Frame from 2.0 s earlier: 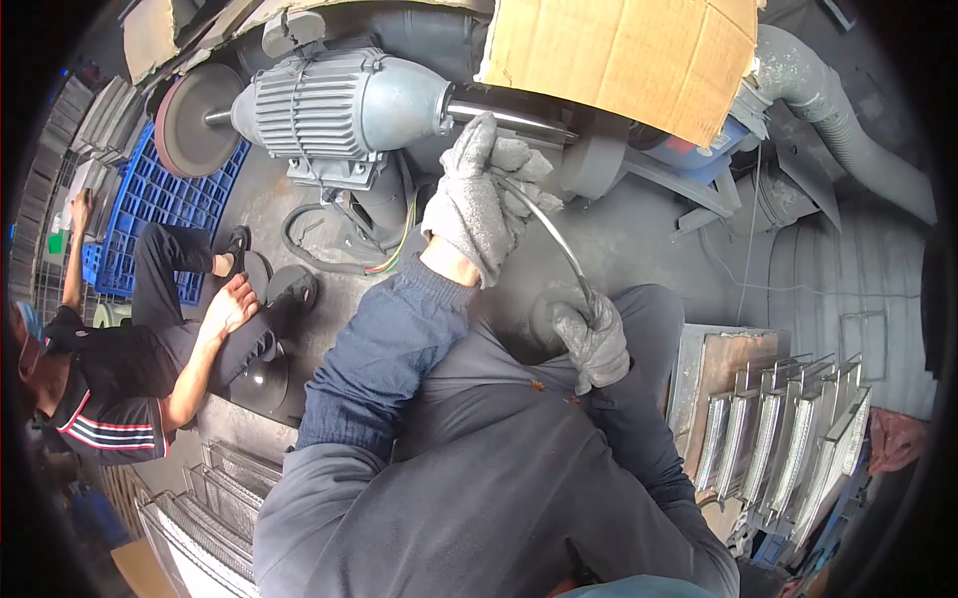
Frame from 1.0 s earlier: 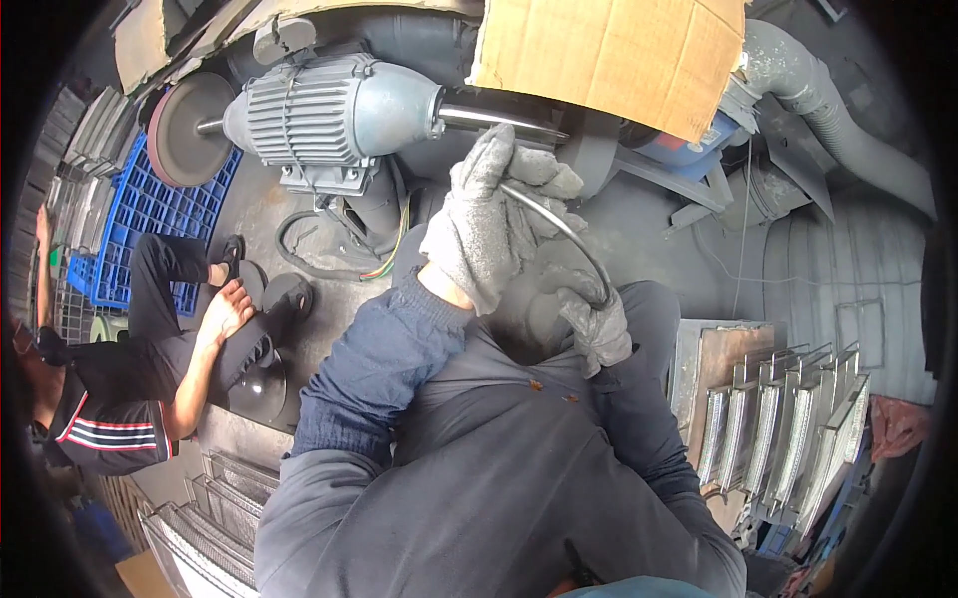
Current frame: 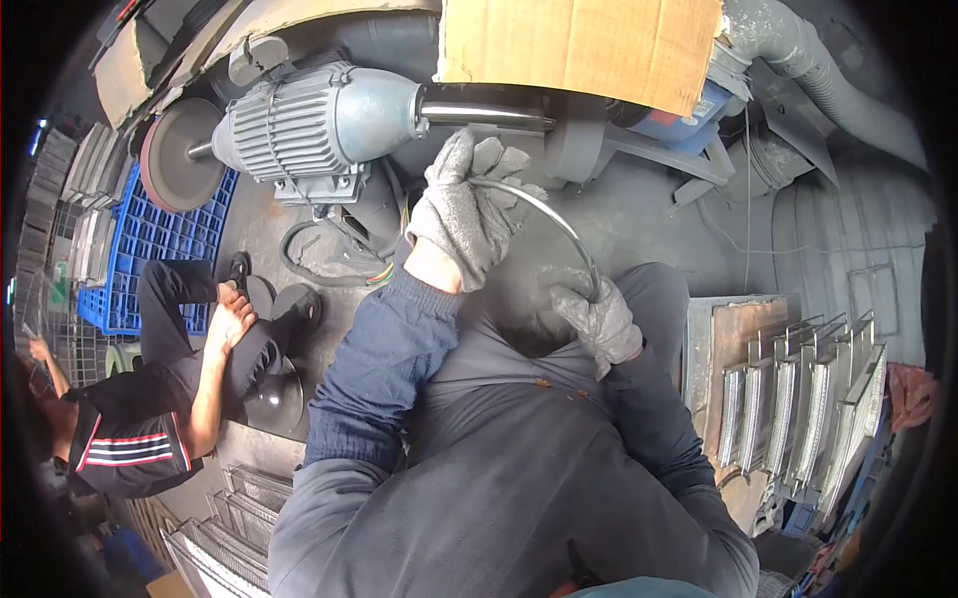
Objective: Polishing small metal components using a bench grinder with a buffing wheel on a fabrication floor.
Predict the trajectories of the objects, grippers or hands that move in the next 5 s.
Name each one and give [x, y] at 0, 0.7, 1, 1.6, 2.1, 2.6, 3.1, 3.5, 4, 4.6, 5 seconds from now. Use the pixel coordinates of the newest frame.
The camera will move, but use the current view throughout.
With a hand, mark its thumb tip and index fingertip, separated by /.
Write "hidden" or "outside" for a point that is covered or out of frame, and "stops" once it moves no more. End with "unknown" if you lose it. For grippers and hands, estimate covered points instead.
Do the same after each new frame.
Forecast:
curved metal handle: [554, 217] [556, 230] [554, 227] [504, 241] [484, 251] [492, 255] [479, 261] [502, 262] [584, 233] [603, 229] [602, 227]
left hand: [464, 140]/[477, 139] [498, 158]/[509, 154] [504, 150]/[515, 147] [482, 136]/[520, 138] [439, 131]/[507, 146] [450, 135]/[514, 155] [440, 142]/[493, 155] [470, 145]/[513, 158] [548, 199]/[564, 209] [572, 188]/[588, 198] [562, 188]/[576, 202]
right hand: [557, 295]/[544, 276] [555, 294]/[541, 279] [558, 288]/[547, 274] [561, 298]/[551, 269] [579, 299]/[555, 264] [572, 295]/[543, 263] [569, 303]/[539, 267] [560, 307]/[542, 280] [591, 268]/[596, 260] [604, 258]/[607, 251] [605, 258]/[607, 250]

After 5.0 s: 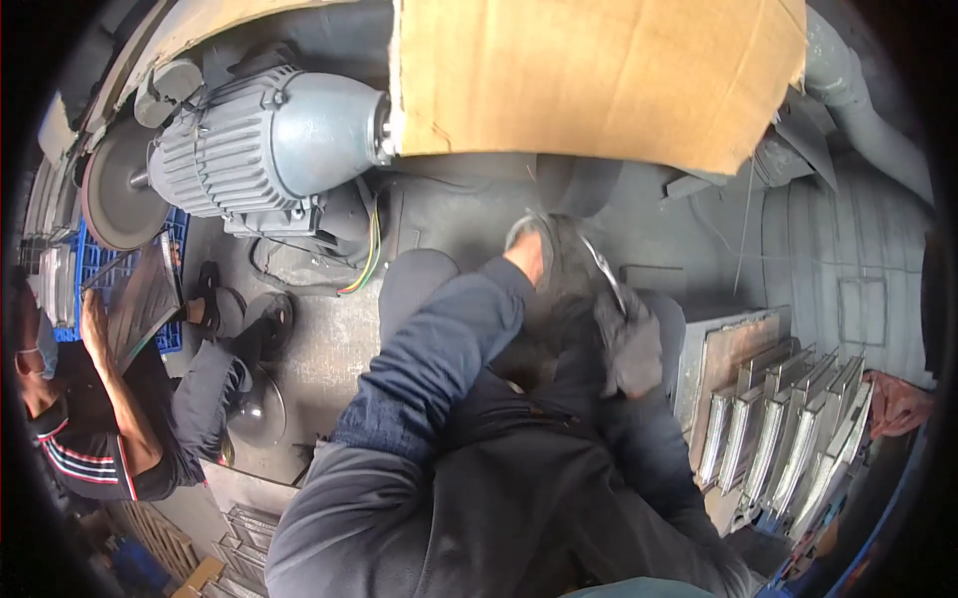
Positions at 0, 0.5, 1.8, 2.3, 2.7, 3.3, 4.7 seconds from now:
curved metal handle: [597, 257] [555, 357] [557, 319] [556, 300] [561, 299] [560, 287] [788, 588]
left hand: [551, 203]/[567, 219] [547, 233]/[550, 280] [513, 249]/[519, 287] [509, 238]/[513, 280] [528, 246]/[528, 292] [527, 252]/[525, 298] [578, 314]/[581, 334]
right hand: [601, 304]/[602, 291] [612, 391]/[618, 369] [600, 419]/[602, 390] [615, 416]/[624, 377] [621, 413]/[637, 379] [632, 402]/[651, 370] [749, 581]/[746, 578]

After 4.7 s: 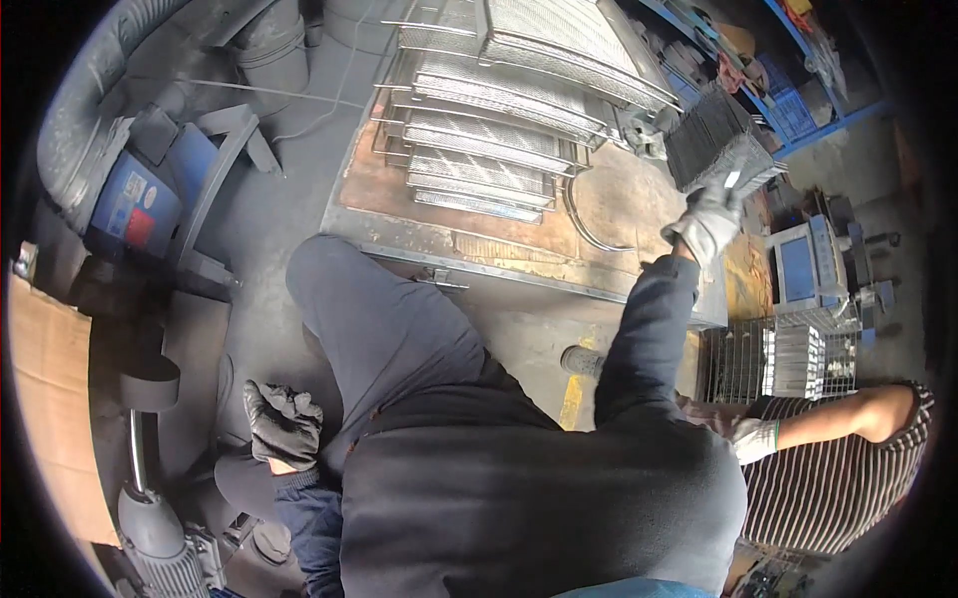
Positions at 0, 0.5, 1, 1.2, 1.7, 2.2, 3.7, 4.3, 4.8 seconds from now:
curved metal handle: [730, 181] [616, 195] [616, 195] [616, 195] [616, 195] hidden hidden hidden hidden
curved metal handle: [581, 224] [570, 204] [638, 226] [465, 229] [197, 419] [187, 452] [208, 390] [222, 359] [215, 367]
left hand: [255, 392]/[272, 392] [248, 393]/[269, 399] [250, 393]/[279, 393] [285, 367]/[311, 347] [188, 433]/[202, 421] [160, 473]/[178, 446] [196, 381]/[202, 358] [244, 360]/[246, 340] [251, 360]/[254, 337]
right hand: [722, 181]/[718, 179] [581, 220]/[591, 219] [663, 199]/[657, 216] [591, 206]/[578, 221] [223, 372]/[239, 369] [231, 443]/[227, 440] [223, 402]/[228, 390] [207, 383]/[218, 371] [187, 405]/[192, 393]

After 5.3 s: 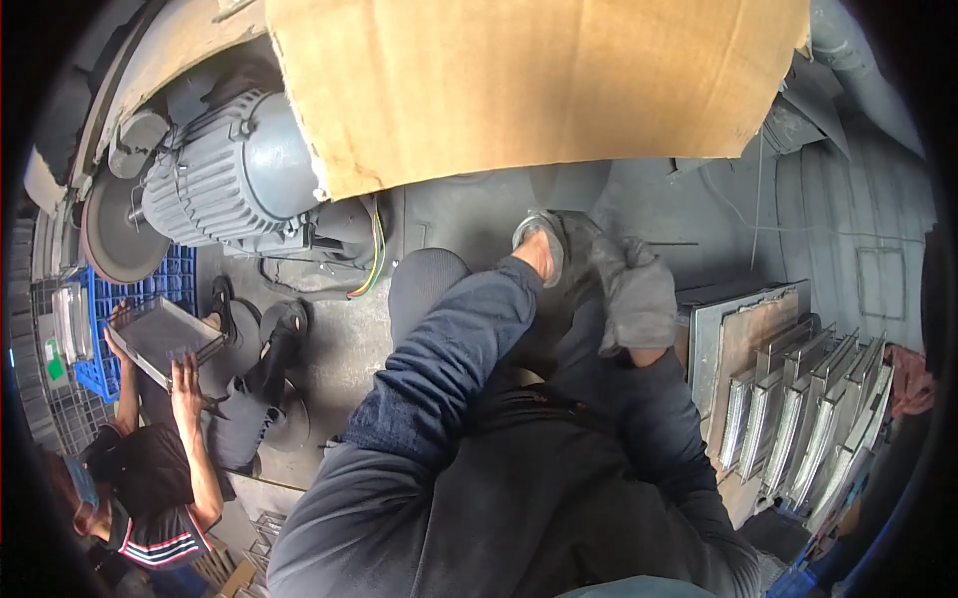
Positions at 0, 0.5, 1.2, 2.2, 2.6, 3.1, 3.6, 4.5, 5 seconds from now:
curved metal handle: [584, 220] [591, 228] [574, 217] [586, 236] [592, 258] [498, 335] [498, 328] [565, 241] [627, 242]
left hand: [552, 213]/[578, 219] [571, 207]/[594, 215] [579, 217]/[594, 220] [578, 202]/[589, 204] [554, 201]/[568, 204] [449, 211]/[467, 218] [442, 208]/[460, 204] [522, 197]/[547, 200] [535, 220]/[557, 215]
right hand: [598, 248]/[611, 251] [602, 243]/[610, 241] [583, 246]/[594, 232] [597, 252]/[611, 236] [604, 292]/[618, 280] [537, 397]/[550, 366] [535, 391]/[545, 359] [581, 277]/[597, 269] [590, 253]/[602, 248]

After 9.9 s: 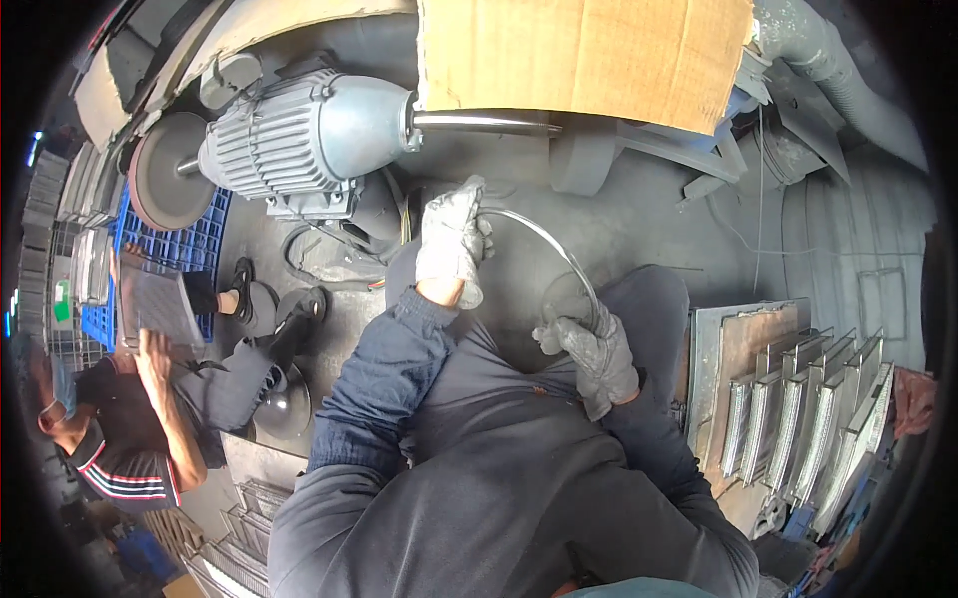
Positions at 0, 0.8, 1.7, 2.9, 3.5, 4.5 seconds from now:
curved metal handle: [558, 247] [468, 234] [444, 244] [660, 292] [706, 544] [709, 546]
left hand: [475, 180]/[487, 207] [392, 167]/[418, 201] [335, 154]/[376, 194] [486, 219]/[494, 240] [513, 238]/[503, 262] [513, 238]/[501, 262]
right hand: [563, 327]/[551, 310] [523, 281]/[521, 265] [521, 262]/[520, 246] [704, 368]/[691, 340] [691, 564]/[691, 578] [682, 520]/[680, 522]

